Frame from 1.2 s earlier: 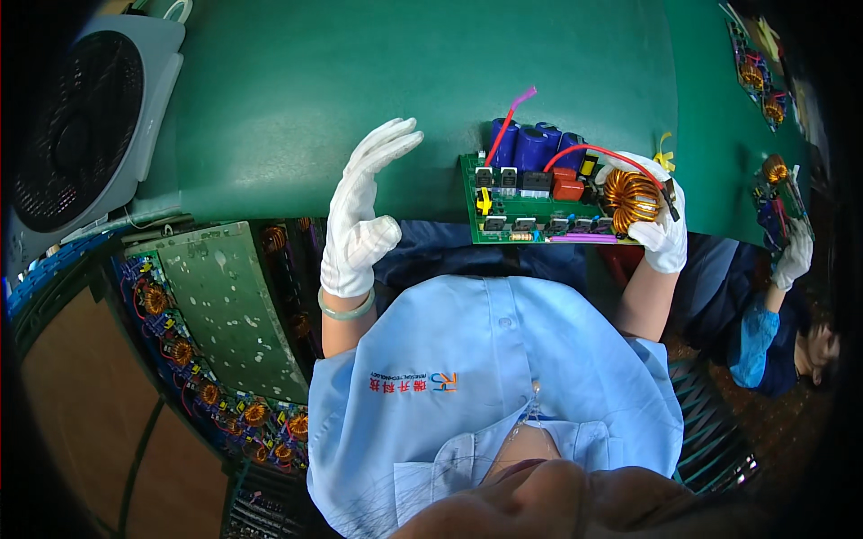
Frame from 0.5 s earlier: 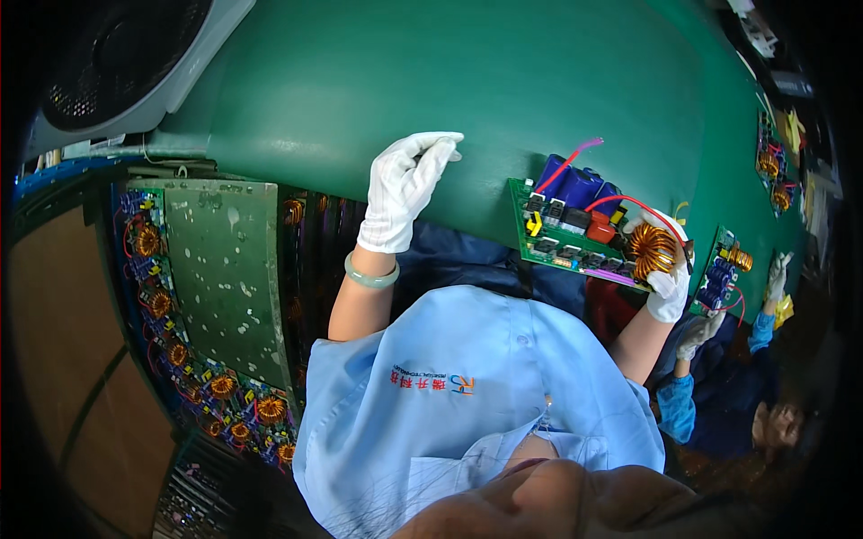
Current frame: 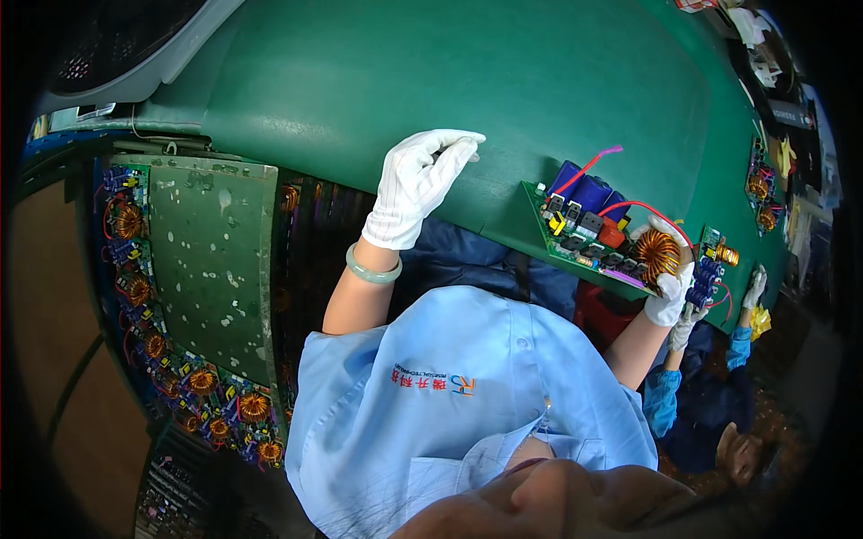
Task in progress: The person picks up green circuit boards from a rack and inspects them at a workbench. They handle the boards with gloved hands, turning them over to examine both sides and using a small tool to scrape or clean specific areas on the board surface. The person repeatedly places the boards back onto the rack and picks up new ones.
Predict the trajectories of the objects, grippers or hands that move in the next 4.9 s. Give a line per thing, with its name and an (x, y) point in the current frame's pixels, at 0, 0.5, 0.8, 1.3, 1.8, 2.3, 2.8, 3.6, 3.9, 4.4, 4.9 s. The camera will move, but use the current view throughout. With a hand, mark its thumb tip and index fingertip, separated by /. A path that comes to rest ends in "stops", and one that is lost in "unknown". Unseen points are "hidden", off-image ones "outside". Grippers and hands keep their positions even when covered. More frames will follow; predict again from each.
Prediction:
green circuit board with copper coil: (603, 234) (616, 193) (617, 164) (590, 128) (584, 132) (589, 135) (589, 129) (586, 101) (160, 269) (184, 292) (180, 278)
small metal scraper tool: (691, 224) (694, 184) (685, 163) (661, 173) (632, 185) (628, 187) (619, 180) (646, 190) (648, 172) (641, 170) (653, 173)
left hand: (470, 145)/(474, 138) (464, 142)/(469, 136) (460, 138)/(466, 133) (451, 137)/(456, 133) (544, 215)/(553, 194) (536, 179)/(539, 151) (529, 172)/(539, 142) (542, 217)/(527, 132) (241, 282)/(192, 265) (206, 243)/(201, 269) (181, 238)/(173, 249)
right hand: (661, 280)/(655, 218) (684, 207)/(656, 171) (686, 176)/(670, 173) (640, 171)/(616, 186) (621, 184)/(598, 193) (620, 187)/(593, 189) (611, 179)/(584, 189) (631, 191)/(617, 173) (636, 177)/(633, 149) (627, 173)/(614, 151) (630, 170)/(616, 156)

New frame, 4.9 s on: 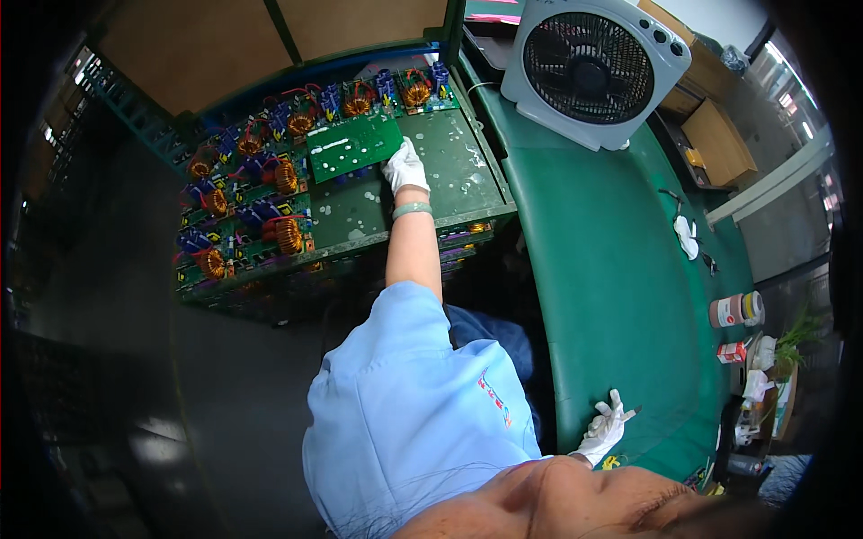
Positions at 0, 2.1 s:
left hand: (392, 141)/(379, 135) (378, 143)/(363, 143)

